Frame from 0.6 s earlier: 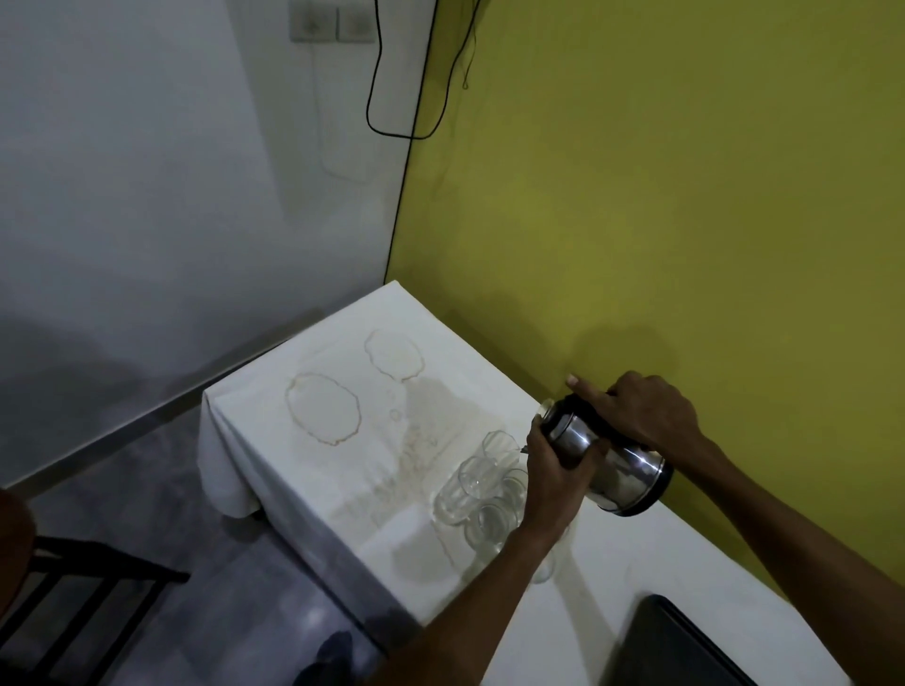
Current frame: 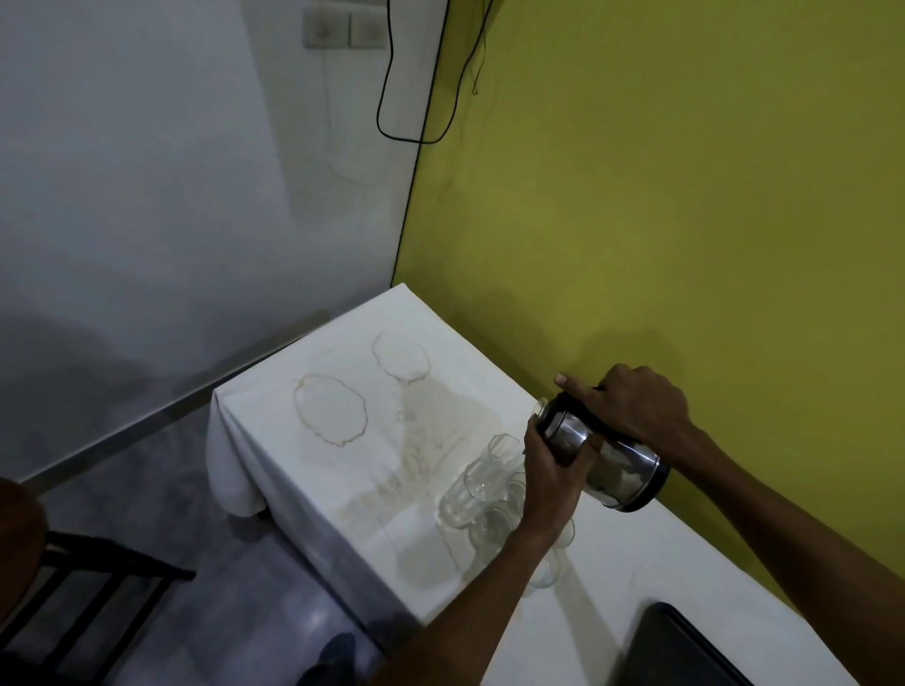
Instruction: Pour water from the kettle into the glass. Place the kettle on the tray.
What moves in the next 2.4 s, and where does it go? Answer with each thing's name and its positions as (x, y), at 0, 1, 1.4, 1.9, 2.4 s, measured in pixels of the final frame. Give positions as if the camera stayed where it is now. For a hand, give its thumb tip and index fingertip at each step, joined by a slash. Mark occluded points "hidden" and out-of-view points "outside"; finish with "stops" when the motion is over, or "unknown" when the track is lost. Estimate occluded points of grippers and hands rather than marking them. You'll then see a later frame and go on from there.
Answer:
steel gooseneck kettle with black handle: (608, 458) (607, 471) (615, 512) outside outside
left hand: (594, 440)/(555, 410) (608, 452)/(559, 410) (638, 522)/(604, 448) outside outside
right hand: (558, 375)/(621, 410) (581, 388)/(638, 441) (666, 464)/(658, 538) outside outside

